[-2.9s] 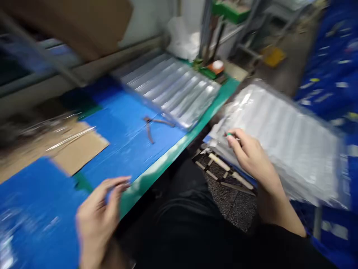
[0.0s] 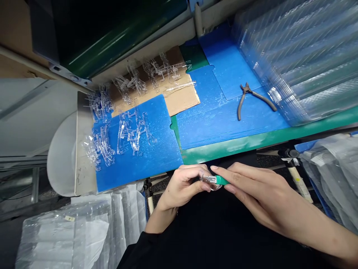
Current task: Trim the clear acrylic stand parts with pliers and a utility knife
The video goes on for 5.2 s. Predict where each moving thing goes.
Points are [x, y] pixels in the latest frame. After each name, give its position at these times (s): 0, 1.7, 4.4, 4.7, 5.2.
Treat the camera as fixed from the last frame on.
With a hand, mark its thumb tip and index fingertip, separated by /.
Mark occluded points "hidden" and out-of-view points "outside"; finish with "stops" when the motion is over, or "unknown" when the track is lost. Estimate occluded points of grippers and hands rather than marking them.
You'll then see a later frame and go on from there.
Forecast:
green utility knife: [219, 180] hidden [227, 93] stops
grey-handled cutting pliers: [251, 98] [251, 98] [253, 113] [214, 163] [201, 175]
clear acrylic stand part: [207, 180] [196, 180] hidden hidden hidden
clear acrylic stand part: hidden hidden hidden [154, 130] [167, 159]
clear acrylic stand part: hidden hidden hidden [187, 105] [202, 134]
clear zigzag plastic runner: hidden hidden hidden [171, 119] [186, 148]
left hand: [212, 188]/[214, 188] [197, 184]/[195, 176] unknown

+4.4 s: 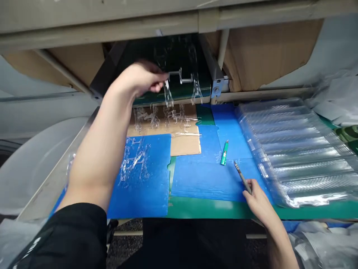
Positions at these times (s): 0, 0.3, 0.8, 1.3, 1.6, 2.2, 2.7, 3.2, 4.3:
grey-handled cutting pliers: [243, 179] [185, 238] [164, 248] [171, 242] [179, 229] [228, 229] [232, 237] [204, 237] [206, 230]
clear acrylic stand part: hidden [161, 178] [164, 209] [168, 208] [176, 201] [187, 180] stops
clear acrylic stand part: hidden [191, 167] [197, 196] [203, 200] [209, 195] [225, 185] [222, 182] [191, 197] [194, 199]
clear zigzag plastic runner: hidden [174, 174] [177, 206] [183, 208] [190, 197] [211, 179] [217, 174] [208, 200] [211, 201]
right hand: [243, 189]/[242, 185] [189, 247]/[189, 239] [167, 261]/[174, 254] [172, 256]/[177, 251] [179, 240]/[184, 242] [219, 238]/[220, 244] [222, 245]/[219, 247] [197, 246]/[201, 245] [200, 241]/[201, 242]

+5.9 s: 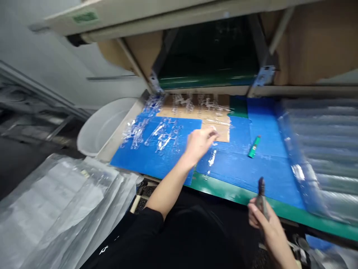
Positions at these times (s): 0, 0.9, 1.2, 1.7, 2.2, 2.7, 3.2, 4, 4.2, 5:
green utility knife: [255, 146] [242, 140] [226, 168] [214, 197] [222, 192] [218, 202] [225, 193] [238, 221] [244, 210] [240, 229]
grey-handled cutting pliers: [261, 200] [275, 160] stops
clear acrylic stand part: [213, 134] [172, 168] [185, 175] [197, 188] [201, 190] [200, 191] [202, 194] [204, 203] [205, 202] [209, 207]
left hand: [215, 135]/[215, 136] [170, 169]/[175, 165] [187, 177]/[190, 177] [200, 187]/[206, 186] [202, 191]/[208, 191] [203, 191]/[209, 192] [204, 196]/[209, 196] [205, 207]/[210, 210] [208, 206]/[211, 209] [212, 211]/[213, 216]
right hand: [250, 202]/[250, 200] [226, 136]/[229, 134] [220, 170]/[218, 164] [219, 203]/[211, 184] [224, 196]/[217, 180] [223, 208]/[217, 188] [227, 196]/[220, 183] [219, 205]/[218, 208] [222, 199]/[222, 198] [225, 218]/[219, 219]

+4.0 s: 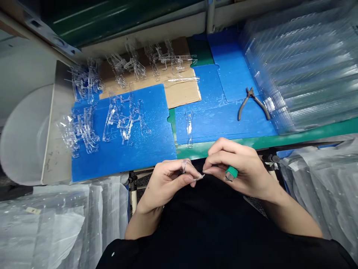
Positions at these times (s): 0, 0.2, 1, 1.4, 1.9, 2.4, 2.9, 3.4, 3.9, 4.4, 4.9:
green utility knife: [231, 173] [235, 161] [237, 181] [231, 147] [212, 166] [215, 172] [221, 159] [237, 159] [249, 156] [224, 164] [222, 168]
clear acrylic stand part: [193, 173] [193, 171] [200, 174] [199, 171] [197, 169] [200, 174] [203, 180] [183, 157] [193, 150] [190, 159] [191, 162]
left hand: [193, 177]/[200, 177] [196, 175]/[201, 176] [202, 177]/[205, 180] [202, 174]/[205, 176] [201, 175]/[203, 177] [204, 180]/[204, 184] [206, 184]/[210, 183] [161, 149]/[173, 153] [184, 169]/[134, 137] [194, 162]/[199, 161] [195, 163]/[199, 163]
right hand: [207, 169]/[207, 173] [209, 161]/[209, 160] [217, 179]/[211, 183] [217, 154]/[213, 153] [219, 173]/[204, 161] [220, 182]/[204, 168] [222, 169]/[211, 157] [212, 165]/[214, 154] [218, 155]/[220, 156] [221, 167]/[214, 161] [220, 172]/[213, 163]

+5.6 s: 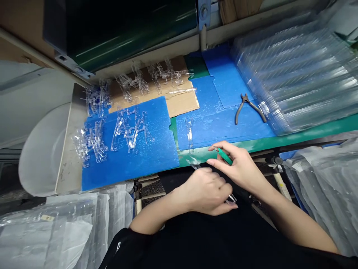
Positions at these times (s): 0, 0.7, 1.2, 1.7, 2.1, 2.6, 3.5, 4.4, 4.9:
green utility knife: [224, 155] hidden outside outside [210, 160] [205, 161] [207, 166] [205, 179] [206, 175]
clear acrylic stand part: [190, 134] hidden hidden [197, 135] [183, 157] [184, 160] [190, 167] [194, 179] [194, 175]

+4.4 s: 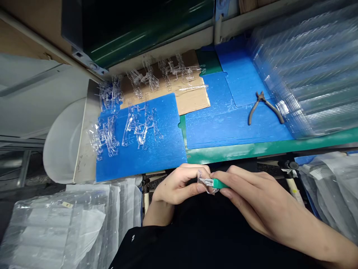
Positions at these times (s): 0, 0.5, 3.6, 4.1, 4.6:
green utility knife: [217, 184] [219, 180] [226, 104] [239, 110] [239, 110]
clear acrylic sprue with two parts: hidden hidden outside outside [170, 16]
right hand: [226, 190]/[210, 178] [226, 184]/[218, 183] [222, 111]/[221, 102] [251, 120]/[268, 107] [256, 113]/[272, 102]

